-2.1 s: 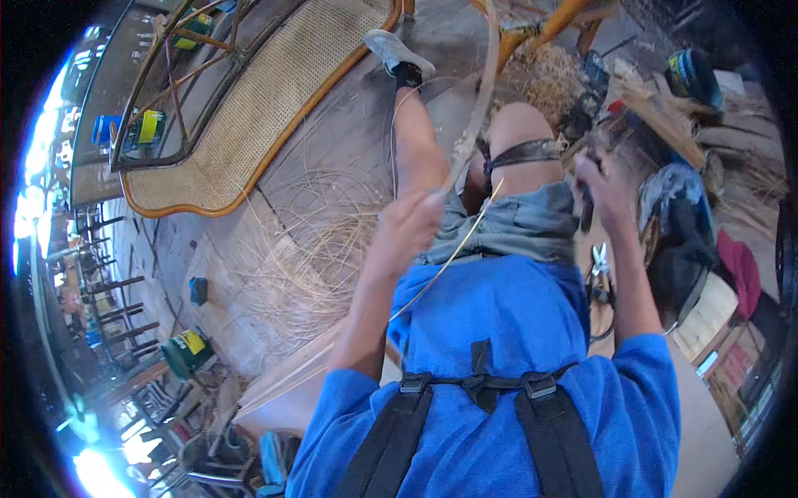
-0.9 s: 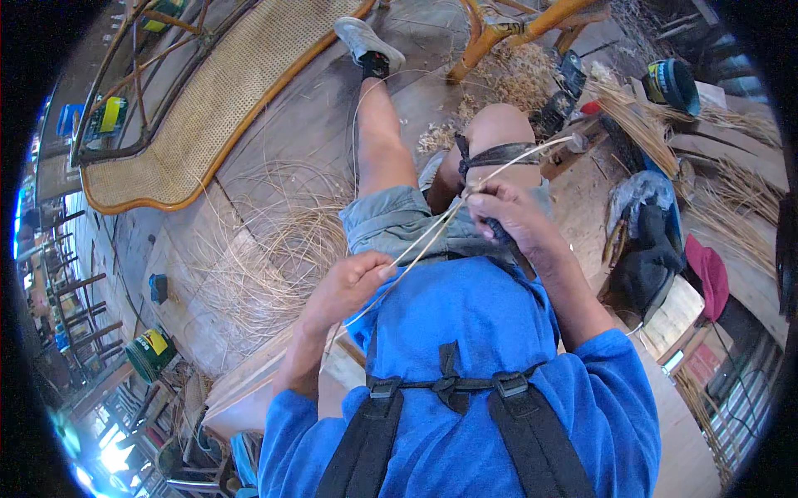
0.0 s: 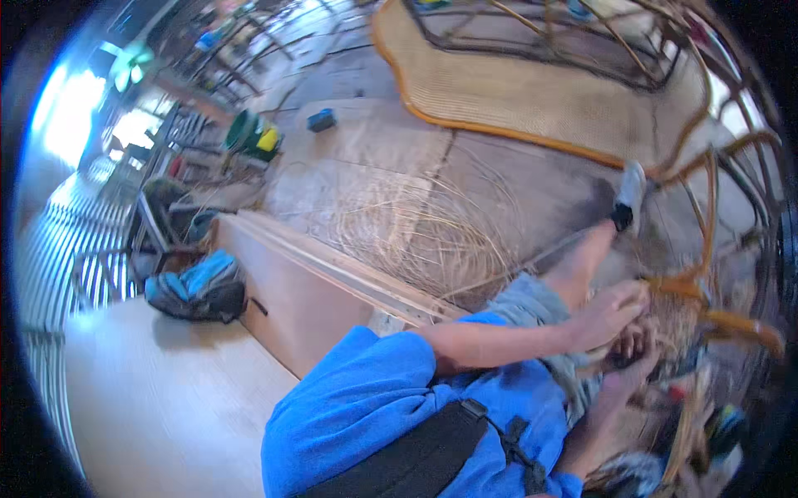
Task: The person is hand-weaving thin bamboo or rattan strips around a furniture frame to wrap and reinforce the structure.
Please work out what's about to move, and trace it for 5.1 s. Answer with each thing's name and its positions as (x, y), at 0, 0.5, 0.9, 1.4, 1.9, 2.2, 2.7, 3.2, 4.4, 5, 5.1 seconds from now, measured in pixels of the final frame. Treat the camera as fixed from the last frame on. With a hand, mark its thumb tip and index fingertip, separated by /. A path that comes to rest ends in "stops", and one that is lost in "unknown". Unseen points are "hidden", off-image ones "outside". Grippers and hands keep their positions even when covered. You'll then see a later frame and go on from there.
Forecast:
long thin rattan strip: (611, 349) (619, 336) (606, 319) (610, 329) (597, 339) (581, 340) (549, 347) (464, 260) (601, 341) stops
dark-handled knife: (617, 361) (605, 362) (600, 360) (595, 357) (593, 368) (604, 373) (618, 401) hidden (599, 363) stops
left hand: (640, 313)/(640, 315) (609, 333)/(606, 323) (600, 314)/(595, 315) (597, 327)/(590, 328) (582, 336)/(576, 336) (549, 341)/(542, 340) (504, 339)/(494, 342) (437, 272)/(429, 278) (579, 343)/(574, 340) stops
right hand: (656, 326)/(644, 332) (641, 326)/(631, 332) (623, 332)/(616, 325) (614, 333)/(609, 327) (602, 343)/(602, 335) (615, 349)/(616, 343) (641, 370)/(638, 364) (647, 364)/(644, 361) (606, 350)/(606, 345) (597, 349)/(595, 342) (605, 346)/(603, 342)

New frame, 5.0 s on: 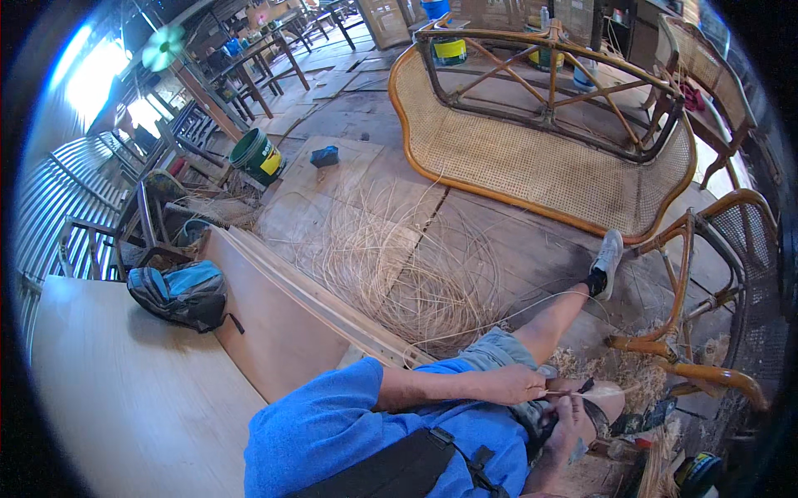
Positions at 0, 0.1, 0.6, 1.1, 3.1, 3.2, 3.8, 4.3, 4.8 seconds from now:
long thin rattan strip: (559, 392) (562, 393) (547, 398) (507, 382) (367, 239) (389, 242) (533, 385) (580, 429) (571, 417)
dark-handled knife: (559, 413) (561, 416) (560, 425) (576, 451) (612, 449) (605, 468) (572, 453) (592, 460) (605, 469)
left hand: (543, 394)/(536, 394) (543, 393)/(537, 392) (520, 396)/(514, 395) (465, 361)/(458, 355) (377, 239)/(377, 237) (378, 240)/(378, 237) (512, 386)/(509, 386) (552, 414)/(543, 416) (529, 387)/(524, 383)
right hand: (560, 400)/(559, 394) (568, 398)/(566, 394) (573, 403)/(568, 401) (598, 420)/(595, 419) (633, 451)/(627, 446) (635, 449)/(630, 444) (589, 440)/(584, 438) (611, 442)/(605, 441) (632, 456)/(626, 455)

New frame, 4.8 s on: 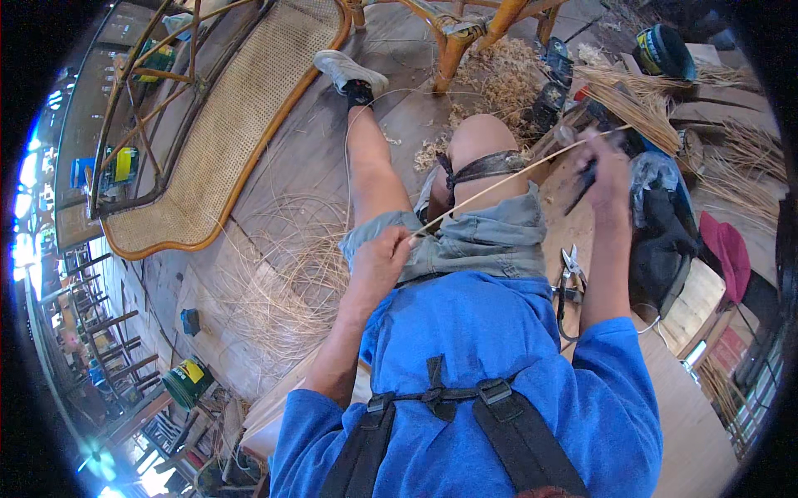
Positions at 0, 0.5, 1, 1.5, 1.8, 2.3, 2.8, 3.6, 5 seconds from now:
long thin rattan strip: (480, 195) (509, 141) (486, 164) (431, 249) (467, 185) (450, 197) (440, 241) (466, 212) (505, 154)
dark-handled knife: (579, 174) (560, 152) (497, 167) (500, 161) (562, 189) (476, 259) (473, 275) (472, 264) (596, 196)
left hand: (411, 239)/(407, 240) (479, 182)/(483, 198) (462, 196)/(466, 207) (356, 352)/(361, 363) (429, 248)/(429, 255) (431, 229)/(436, 236) (413, 280)/(418, 287) (445, 240)/(441, 240) (480, 185)/(467, 200)
right hand: (582, 134)/(577, 140) (560, 166)/(559, 162) (500, 178)/(512, 168) (503, 166)/(517, 163) (563, 155)/(554, 161) (455, 228)/(442, 220) (446, 247)/(445, 248) (452, 232)/(448, 228) (593, 155)/(586, 176)

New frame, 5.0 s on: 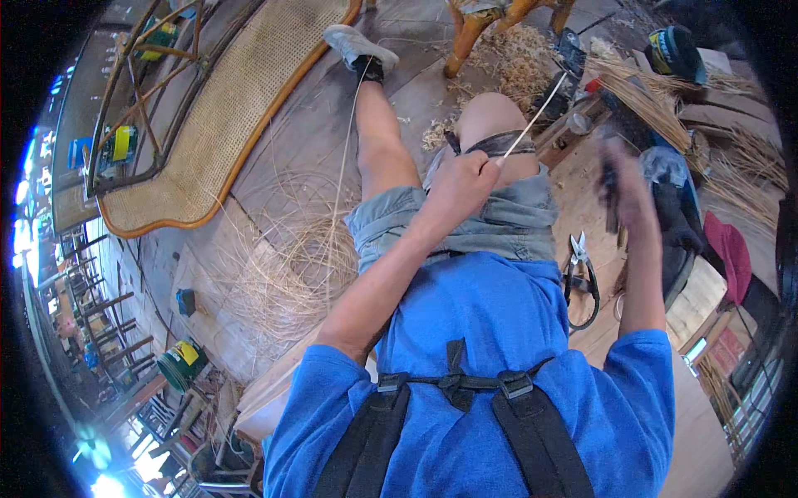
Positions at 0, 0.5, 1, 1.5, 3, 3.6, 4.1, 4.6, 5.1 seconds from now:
long thin rattan strip: (524, 133) (500, 163) (520, 121) (468, 187) (407, 214) (537, 143) (490, 155) (472, 139) (423, 99)
dark-handled knife: (610, 184) (530, 146) (540, 146) (519, 149) (542, 156) (607, 123) (532, 150) (677, 86) hidden
left hand: (497, 162)/(482, 178) (473, 186)/(457, 197) (495, 158)/(482, 163) (429, 230)/(417, 249) (328, 240)/(344, 235) (273, 280)/(282, 273) (449, 219)/(444, 203) (263, 287)/(270, 291) (430, 196)/(442, 192)
right hand: (608, 143)/(600, 163) (529, 153)/(543, 159) (546, 139)/(556, 152) (518, 156)/(534, 157) (545, 118)/(543, 127) (609, 93)/(594, 91) (530, 105)/(519, 112) (720, 77)/(709, 74) (695, 52)/(689, 53)

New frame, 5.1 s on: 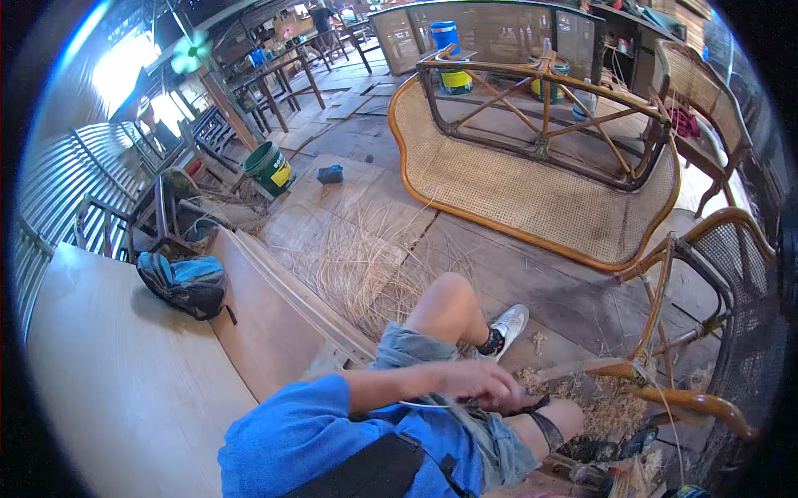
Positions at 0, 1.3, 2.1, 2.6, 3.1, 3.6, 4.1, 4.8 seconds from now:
long thin rattan strip: (567, 369) (546, 426) (532, 403) (468, 390) (522, 405) (456, 389) (559, 395) (547, 394)
dark-handled knife: hidden (588, 453) (534, 410) (536, 407) (535, 413) (551, 424) (541, 405) (527, 402)
left hand: (507, 396)/(509, 402) (497, 419)/(498, 415) (508, 404)/(495, 402) (399, 370)/(392, 360) (502, 406)/(492, 400) (355, 372)/(341, 376) (526, 399)/(514, 397) (516, 393)/(502, 394)
right hand: outside (604, 429)/(602, 431) (528, 418)/(532, 427) (530, 413)/(534, 423) (533, 418)/(536, 429) (547, 427)/(549, 433) (535, 409)/(544, 415) (526, 409)/(535, 414)

